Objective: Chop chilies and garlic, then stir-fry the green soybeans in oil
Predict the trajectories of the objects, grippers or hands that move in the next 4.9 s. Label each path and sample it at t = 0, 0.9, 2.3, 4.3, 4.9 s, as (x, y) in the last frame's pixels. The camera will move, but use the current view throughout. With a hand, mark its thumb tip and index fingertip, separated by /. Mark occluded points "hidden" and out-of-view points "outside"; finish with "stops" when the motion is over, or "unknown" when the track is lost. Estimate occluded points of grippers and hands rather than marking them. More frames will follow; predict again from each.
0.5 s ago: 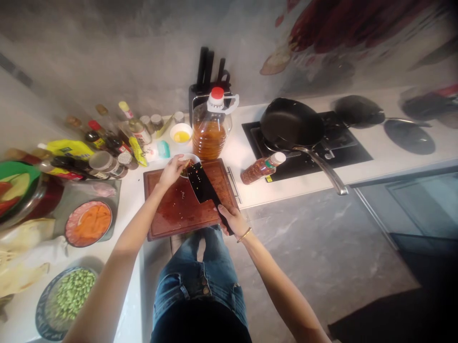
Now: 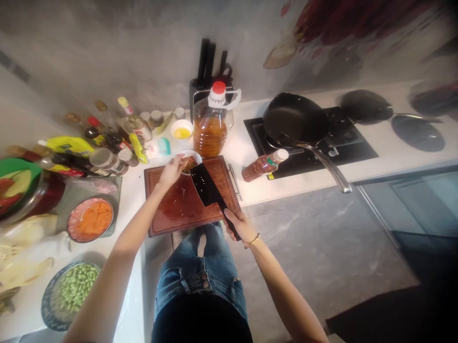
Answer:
black cleaver: (210, 191) (214, 203) outside outside outside
left hand: (184, 165)/(185, 155) (156, 180)/(151, 171) outside outside outside
right hand: (223, 209)/(222, 214) (222, 227)/(224, 233) outside outside outside

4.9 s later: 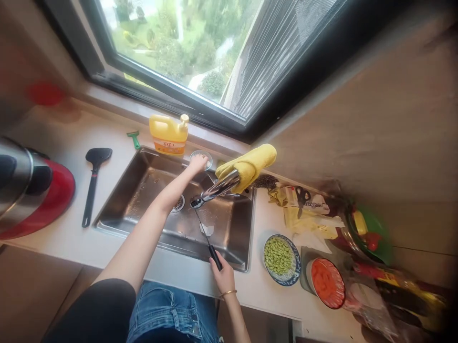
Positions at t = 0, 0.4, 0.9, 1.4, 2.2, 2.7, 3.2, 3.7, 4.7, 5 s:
black cleaver: (206, 236) (206, 236) (207, 236) (235, 262) outside outside outside outside outside outside
garlic cloves: (202, 162) (202, 160) (197, 186) (191, 216) outside outside stops
left hand: (207, 164)/(209, 162) (206, 163)/(208, 161) (183, 185)/(182, 179) (191, 228)/(192, 216) outside outside outside outside outside outside
right hand: (211, 258)/(211, 250) (212, 258)/(211, 250) (212, 262)/(211, 253) (231, 303)/(232, 287) outside outside outside outside outside outside

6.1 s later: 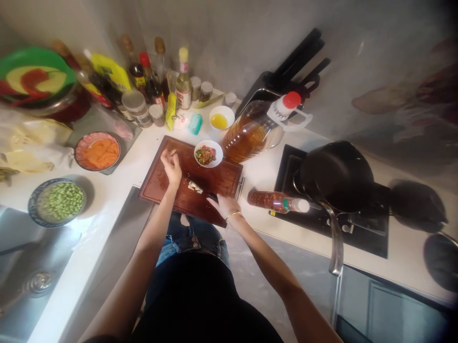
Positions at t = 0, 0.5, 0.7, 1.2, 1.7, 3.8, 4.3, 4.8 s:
black cleaver: (200, 188) (197, 193) (198, 192) (201, 188) (202, 190) (199, 180) (201, 177) hidden
left hand: (175, 154)/(167, 150) (173, 161)/(166, 155) (175, 162)/(170, 157) (172, 160)/(168, 156) (172, 161)/(168, 156) (169, 167)/(160, 159) (200, 191)/(202, 182) (192, 187)/(191, 181)
right hand: (207, 198)/(215, 201) (206, 202)/(215, 203) (208, 202)/(216, 202) (210, 196)/(219, 198) (210, 198)/(219, 198) (211, 199)/(213, 204) (207, 199)/(209, 210) unknown

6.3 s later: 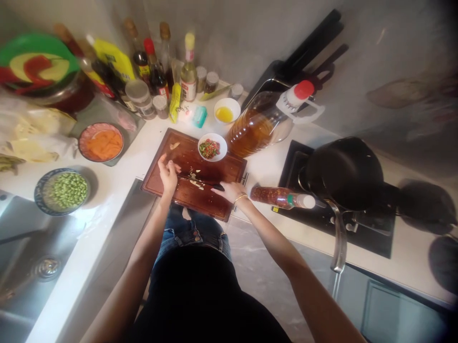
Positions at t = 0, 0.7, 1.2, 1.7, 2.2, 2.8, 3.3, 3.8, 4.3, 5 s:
black cleaver: (200, 182) (203, 172) (201, 180) (200, 182) (201, 175) (202, 174) (199, 189) (200, 189) (200, 186) (202, 185)
left hand: (172, 162)/(169, 157) (177, 148)/(176, 143) (174, 154)/(174, 149) (170, 158)/(170, 152) (172, 152)/(173, 146) (174, 154)/(175, 148) (171, 165)/(173, 159) stops
right hand: (211, 190)/(220, 190) (212, 181)/(221, 182) (211, 192)/(219, 193) (211, 192)/(220, 193) (212, 186)/(222, 186) (214, 184)/(223, 184) (213, 197)/(223, 197) stops

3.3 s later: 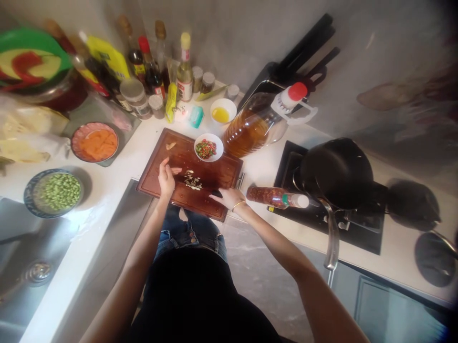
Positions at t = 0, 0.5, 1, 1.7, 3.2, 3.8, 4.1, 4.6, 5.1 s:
black cleaver: (196, 188) (197, 188) (197, 185) (198, 184) (200, 178) (201, 181) (203, 181) (198, 182) (197, 183)
left hand: (167, 164)/(169, 158) (167, 164)/(169, 158) (167, 162)/(169, 155) (170, 163)/(172, 156) (174, 140)/(178, 136) (178, 145)/(180, 140) (179, 151)/(181, 145) (168, 158)/(170, 153) (164, 165)/(166, 159)

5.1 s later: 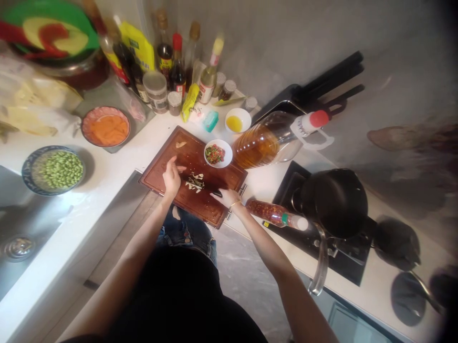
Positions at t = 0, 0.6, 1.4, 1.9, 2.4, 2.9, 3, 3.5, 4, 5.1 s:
black cleaver: (200, 185) (199, 184) (200, 172) (200, 175) (197, 189) (207, 178) (208, 176) (205, 181) (207, 189) (201, 200)
ginger slice: (180, 144) (180, 144) (180, 144) (180, 144) (180, 144) (180, 142) (179, 141) (200, 191) (188, 175) hidden
left hand: (172, 161)/(174, 156) (165, 168)/(166, 161) (170, 154)/(169, 147) (174, 153)/(172, 144) (177, 164)/(174, 154) (182, 143)/(180, 128) (182, 144)/(180, 130) (199, 198)/(204, 188) (184, 179)/(177, 167) (194, 192)/(201, 179)
right hand: (211, 194)/(219, 196) (213, 188)/(221, 187) (218, 181)/(218, 178) (219, 186)/(220, 186) (214, 200)/(215, 201) (206, 203)/(209, 214) (203, 202)/(209, 215) (200, 210)/(208, 219) (210, 216)/(209, 222) (208, 215)/(211, 213)

